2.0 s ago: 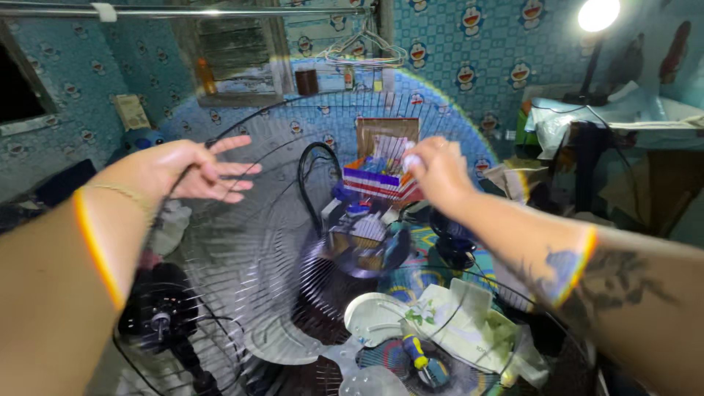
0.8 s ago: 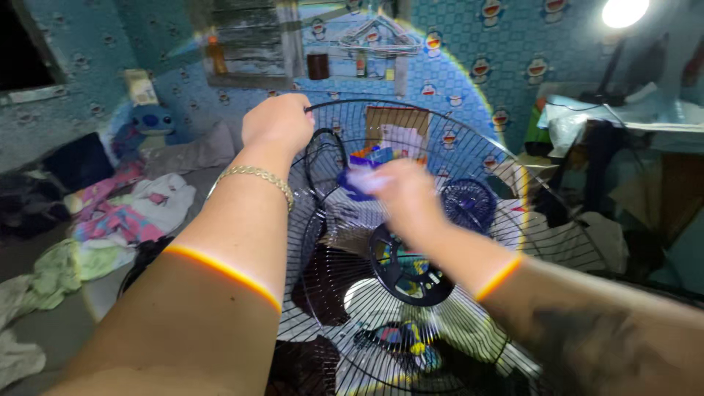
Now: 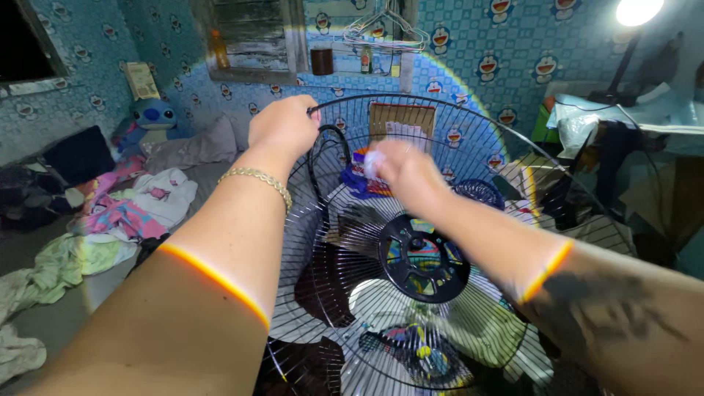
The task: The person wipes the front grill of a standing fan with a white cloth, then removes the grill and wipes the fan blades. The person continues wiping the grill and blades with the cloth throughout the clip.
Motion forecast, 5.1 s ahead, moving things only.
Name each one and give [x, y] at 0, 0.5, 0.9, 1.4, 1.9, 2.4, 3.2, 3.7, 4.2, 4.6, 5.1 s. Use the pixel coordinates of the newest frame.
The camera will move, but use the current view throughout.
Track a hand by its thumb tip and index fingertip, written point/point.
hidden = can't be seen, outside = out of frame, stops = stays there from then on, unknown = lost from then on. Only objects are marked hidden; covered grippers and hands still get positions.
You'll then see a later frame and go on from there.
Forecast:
black wire fan grill: [422, 256] [424, 256] [425, 253] [432, 252] [433, 255] [419, 259] [439, 256] [439, 250] [438, 244] [426, 241] [427, 247]
small white cloth: [373, 164] [371, 190] [366, 198] [370, 180] [363, 169] [369, 206] [313, 175] [398, 128] [434, 93] [429, 167] [458, 186]
left hand: [314, 116]/[313, 116] [315, 124]/[317, 122] [315, 122]/[317, 120] [322, 118]/[325, 114] [321, 122]/[327, 118] [315, 124]/[316, 124] [342, 110]/[335, 106] [332, 107]/[324, 106] [329, 111]/[325, 105] [315, 111]/[314, 110] [309, 125]/[310, 124]
right hand: [379, 163]/[377, 150] [370, 193]/[372, 183] [372, 190]/[368, 182] [390, 178]/[386, 171] [386, 188]/[377, 179] [370, 215]/[370, 207] [320, 188]/[319, 181] [401, 137]/[392, 128] [436, 103]/[430, 95] [452, 169]/[440, 168] [476, 190]/[465, 183]

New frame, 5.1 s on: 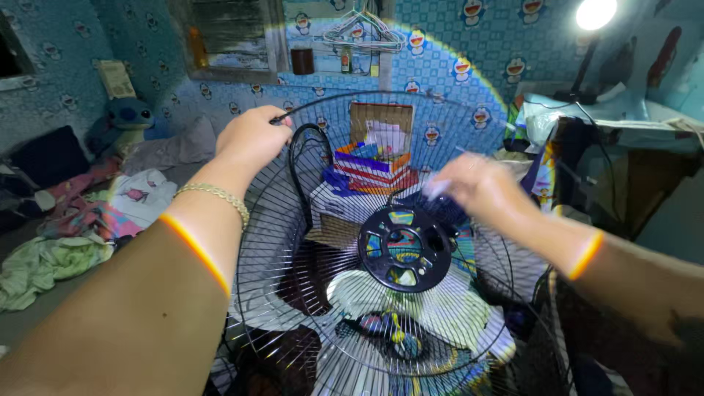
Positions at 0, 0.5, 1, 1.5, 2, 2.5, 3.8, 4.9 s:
black wire fan grill: [405, 246] [407, 245] [406, 246] [401, 247] [414, 246] [414, 245] [424, 233] [387, 236]
small white cloth: [433, 186] [452, 174] [460, 181] [446, 199] [386, 197] [357, 225] [289, 269] [386, 195]
left hand: [287, 127]/[288, 126] [286, 129]/[292, 130] [288, 122]/[288, 131] [288, 122]/[288, 127] [307, 112]/[305, 106] [308, 107]/[306, 100] [316, 92]/[311, 87] [240, 195]/[246, 197]
right hand: [450, 190]/[440, 183] [447, 180]/[444, 175] [465, 179]/[460, 177] [452, 205]/[451, 201] [391, 195]/[390, 194] [362, 227]/[360, 227] [300, 283]/[297, 277] [385, 186]/[386, 183]

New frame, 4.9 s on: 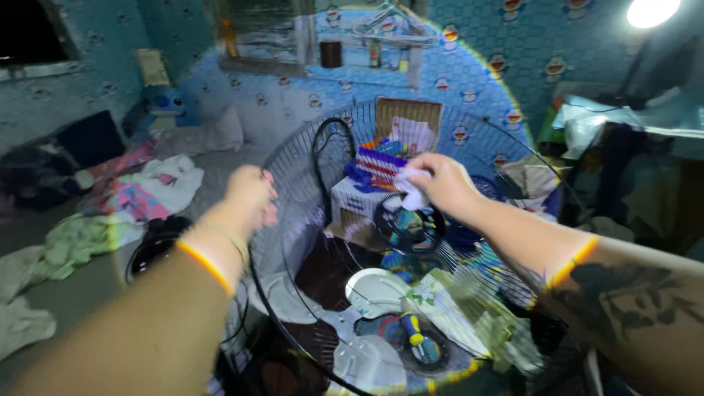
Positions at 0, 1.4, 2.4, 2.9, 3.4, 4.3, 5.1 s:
black wire fan grill: [408, 229] [432, 267] [422, 280] [427, 240] [415, 283] [418, 286] [474, 223]
small white cloth: [410, 187] [439, 145] [418, 214] [421, 180] [377, 237] [398, 276] [400, 225]
left hand: [265, 179]/[271, 181] [355, 149]/[337, 116] [385, 125]/[379, 134] [310, 152]/[310, 163] [296, 247]/[297, 262] [346, 290]/[342, 268] [358, 265]/[370, 226]
right hand: [410, 178]/[411, 175] [439, 137]/[444, 132] [433, 218]/[431, 210] [420, 186]/[424, 179] [376, 233]/[376, 230] [400, 276]/[401, 270] [413, 230]/[413, 222]

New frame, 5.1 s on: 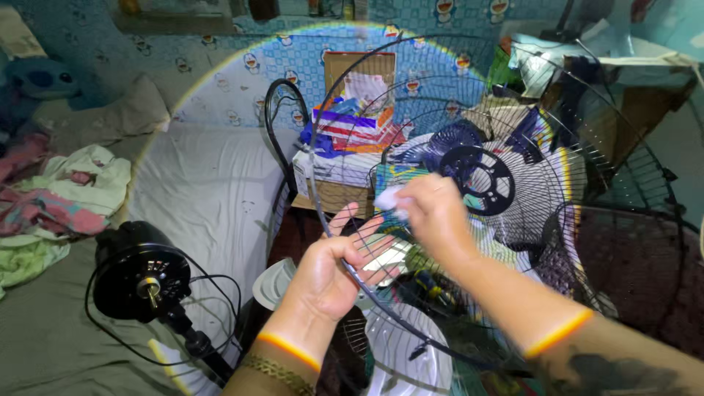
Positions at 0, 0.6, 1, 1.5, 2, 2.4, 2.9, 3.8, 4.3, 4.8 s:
black wire fan grill: [476, 187] [485, 181] [516, 173] [541, 180] [544, 176] [533, 185] [486, 180] [446, 166] [439, 151] [437, 126]
small white cloth: [389, 200] [470, 173] [429, 176] [410, 188] [403, 188] [382, 185] [384, 204] [399, 193] [413, 149] [421, 181]
left hand: [355, 256]/[357, 207] [377, 261]/[372, 207] [391, 269]/[382, 210] [397, 272]/[377, 208] [392, 272]/[369, 200] [395, 276]/[365, 200] [364, 269]/[329, 209] [337, 254]/[297, 202] [330, 249]/[287, 182] [329, 246]/[281, 179]
right hand: [404, 204]/[404, 195] [473, 172]/[474, 169] [431, 174]/[430, 168] [412, 189]/[412, 179] [404, 183]/[405, 177] [389, 192]/[387, 179] [389, 210]/[384, 204] [399, 212]/[395, 202] [417, 185]/[418, 171] [429, 196]/[436, 182]

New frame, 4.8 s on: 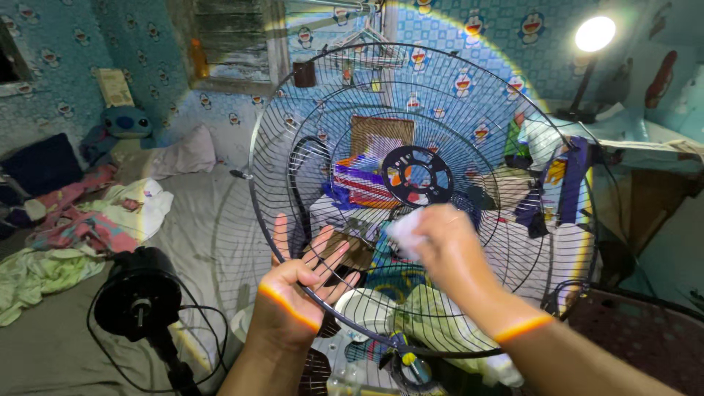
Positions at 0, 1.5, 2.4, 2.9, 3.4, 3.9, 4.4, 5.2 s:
black wire fan grill: [418, 187] [464, 225] [478, 232] [494, 241] [444, 219] [382, 199] [411, 214] [431, 215]
small white cloth: [405, 233] [344, 223] [339, 218] [357, 167] [329, 153] [272, 254] [280, 283] [327, 221]
left hand: [310, 278]/[283, 216] [344, 306]/[324, 239] [355, 317]/[344, 249] [390, 323]/[376, 251] [264, 227]/[361, 250] [199, 188]/[286, 198] [266, 245]/[305, 231] [292, 276]/[321, 234]
right hand: [411, 248]/[417, 236] [358, 235]/[353, 231] [343, 245]/[342, 236] [329, 171]/[362, 146] [342, 227]/[330, 142] [343, 334]/[270, 265] [299, 299]/[283, 275] [338, 220]/[338, 213]

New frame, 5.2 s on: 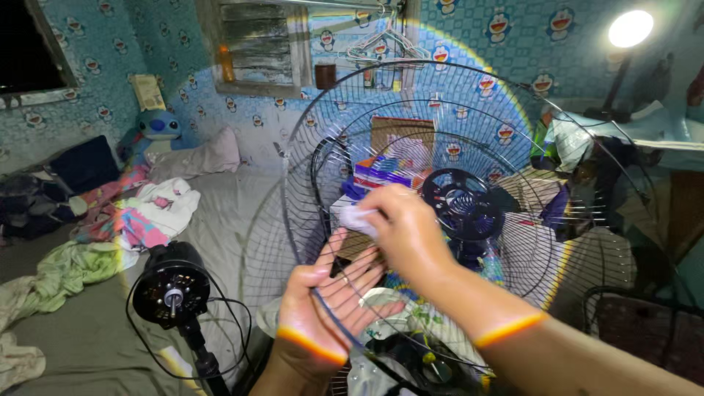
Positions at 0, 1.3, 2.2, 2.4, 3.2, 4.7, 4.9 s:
black wire fan grill: [460, 213] [462, 209] [463, 202] [464, 199] [501, 201] [487, 219] [482, 219]
small white cloth: [354, 218] [429, 199] [449, 191] [375, 236] [361, 204] [352, 206] [376, 210]
left hand: [321, 270]/[348, 231] [324, 269]/[342, 225] [318, 266]/[342, 220] [317, 266]/[341, 218] [339, 264]/[354, 213] [347, 270]/[351, 212] [342, 271]/[344, 211]
right hand: [365, 217]/[365, 210] [430, 203]/[429, 196] [456, 191]/[459, 189] [395, 248]/[393, 239] [393, 212]/[374, 200] [367, 214]/[361, 202] [385, 212]/[378, 203]

